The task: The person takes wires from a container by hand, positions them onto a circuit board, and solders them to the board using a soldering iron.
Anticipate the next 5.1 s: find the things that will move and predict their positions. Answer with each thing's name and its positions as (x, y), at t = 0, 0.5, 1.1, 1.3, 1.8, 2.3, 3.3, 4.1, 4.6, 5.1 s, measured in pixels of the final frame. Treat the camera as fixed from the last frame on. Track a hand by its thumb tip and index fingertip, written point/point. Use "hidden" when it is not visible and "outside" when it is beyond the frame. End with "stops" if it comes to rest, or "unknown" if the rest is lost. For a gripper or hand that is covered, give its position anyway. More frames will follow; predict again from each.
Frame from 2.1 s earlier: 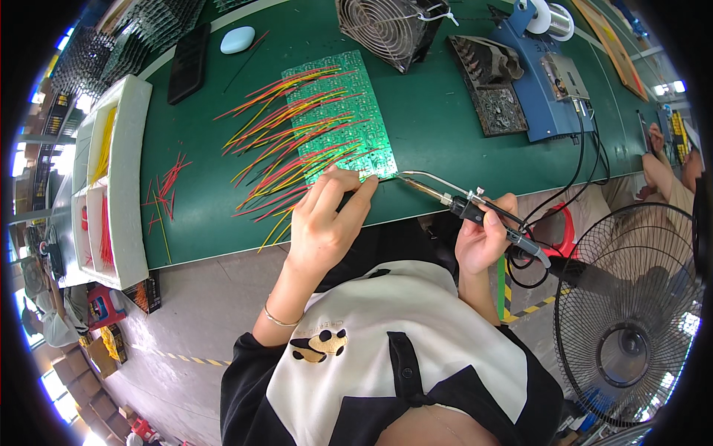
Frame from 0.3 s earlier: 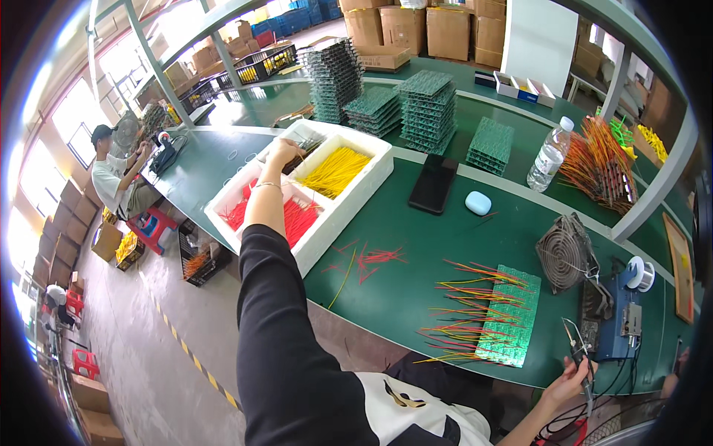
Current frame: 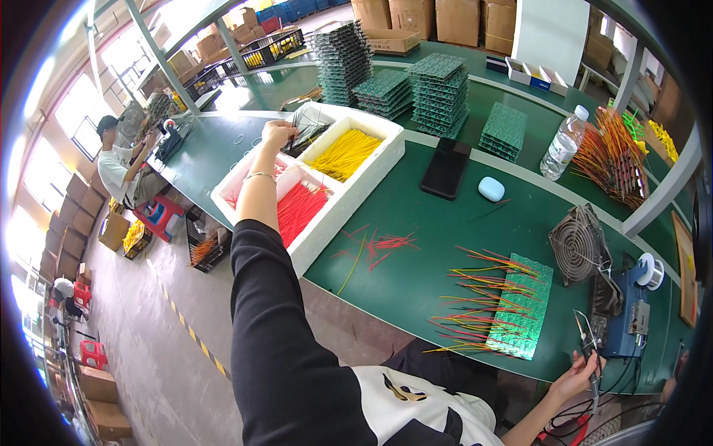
soldering iron: (589, 350) (587, 352) (587, 352) (598, 376) (613, 436) (596, 351) (557, 347) stops
bunch of black wires: (294, 134) (289, 110) (466, 202) (531, 250) (521, 276) (515, 281) (517, 301) stops
left hand: (298, 130)/(295, 130) (294, 108)/(289, 110) (498, 180)/(494, 176) (531, 255)/(528, 251) (520, 280)/(519, 275) (520, 290)/(516, 284) (524, 299)/(523, 295) stops
right hand: (597, 355)/(592, 355) (594, 355)/(588, 359) (593, 358)/(589, 359) (593, 390)/(609, 384) (594, 440)/outside (596, 361)/(600, 360) (562, 353)/(562, 357) (560, 353)/(560, 357) (567, 350)/(563, 355) (570, 349)/(565, 355)

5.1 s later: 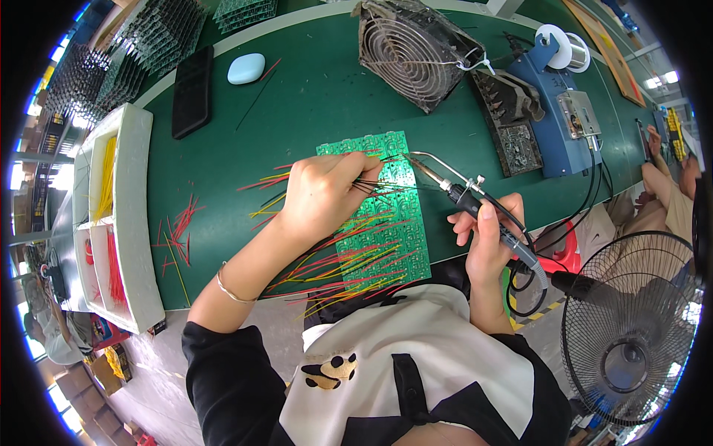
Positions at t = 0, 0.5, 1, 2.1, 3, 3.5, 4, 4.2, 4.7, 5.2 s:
soldering iron: (466, 200) (478, 198) (492, 202) (487, 212) (474, 227) stops
bunch of black wires: (365, 184) (370, 177) (353, 170) (371, 197) (364, 220) stops
left hand: (375, 170)/(368, 168) (368, 173)/(371, 166) (361, 179)/(349, 160) (367, 198)/(363, 194) (363, 207)/(362, 210) (367, 208)/(370, 207) (362, 199)/(371, 191) (368, 204)/(375, 196) (364, 206)/(369, 201) (364, 208)/(370, 205)
right hand: (487, 203)/(487, 210) (503, 201)/(498, 209) (516, 206)/(508, 216) (507, 215)/(504, 221) (495, 231)/(494, 234) stops

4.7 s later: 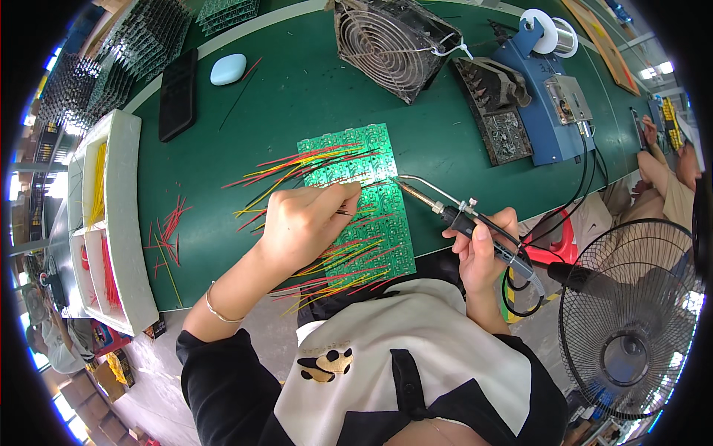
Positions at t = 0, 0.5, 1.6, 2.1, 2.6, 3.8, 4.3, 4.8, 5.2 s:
soldering iron: (460, 221) (460, 220) (471, 215) (480, 212) (472, 231) (466, 237) (468, 235) (470, 232) (474, 231)
bunch of black wires: (345, 212) (346, 211) (346, 207) (279, 214) (374, 217) (368, 231) stops
left hand: (346, 200)/(350, 194) (346, 202)/(351, 198) (352, 196)/(354, 190) (292, 215)/(280, 202) (369, 220)/(369, 219) (367, 226)/(368, 228) (367, 226)/(370, 221) stops
right hand: (483, 223)/(484, 228) (480, 222)/(484, 229) (492, 217)/(490, 224) (504, 211)/(499, 222) (490, 233)/(489, 238) (490, 237)/(489, 242) (491, 232)/(489, 239) (494, 227)/(493, 238) (498, 226)/(495, 237)

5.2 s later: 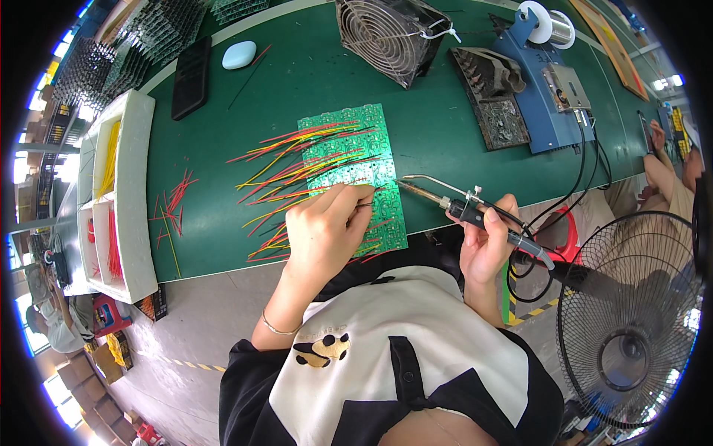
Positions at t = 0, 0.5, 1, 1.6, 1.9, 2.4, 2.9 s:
soldering iron: (468, 213) (467, 212) (475, 203) (475, 201) (469, 198) (456, 203) (454, 204)
green circuit board with red and yellow wires: (353, 181) (353, 181) (351, 178) (336, 150) stops
bunch of black wires: (363, 204) (324, 221) (361, 232) (361, 201) stops
left hand: (361, 201)/(365, 195) (329, 215)/(330, 205) (358, 228)/(364, 215) (352, 202)/(361, 183) stops
right hand: (491, 209)/(490, 221) (491, 207)/(490, 220) (499, 201)/(495, 212) (499, 200)/(495, 212) (492, 200)/(491, 210) (479, 201)/(479, 210) (476, 202)/(477, 211)

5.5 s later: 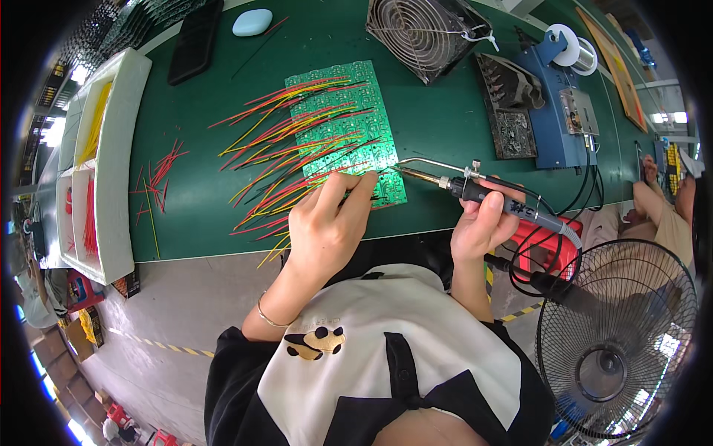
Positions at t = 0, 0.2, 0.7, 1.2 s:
soldering iron: (470, 190) (471, 188) (476, 189) (485, 189)
bunch of black wires: (373, 197) (374, 197) (373, 198) (348, 207)
right hand: (496, 195)/(487, 179) (497, 190)/(489, 177) (504, 191)/(494, 179) (514, 193)/(501, 178)

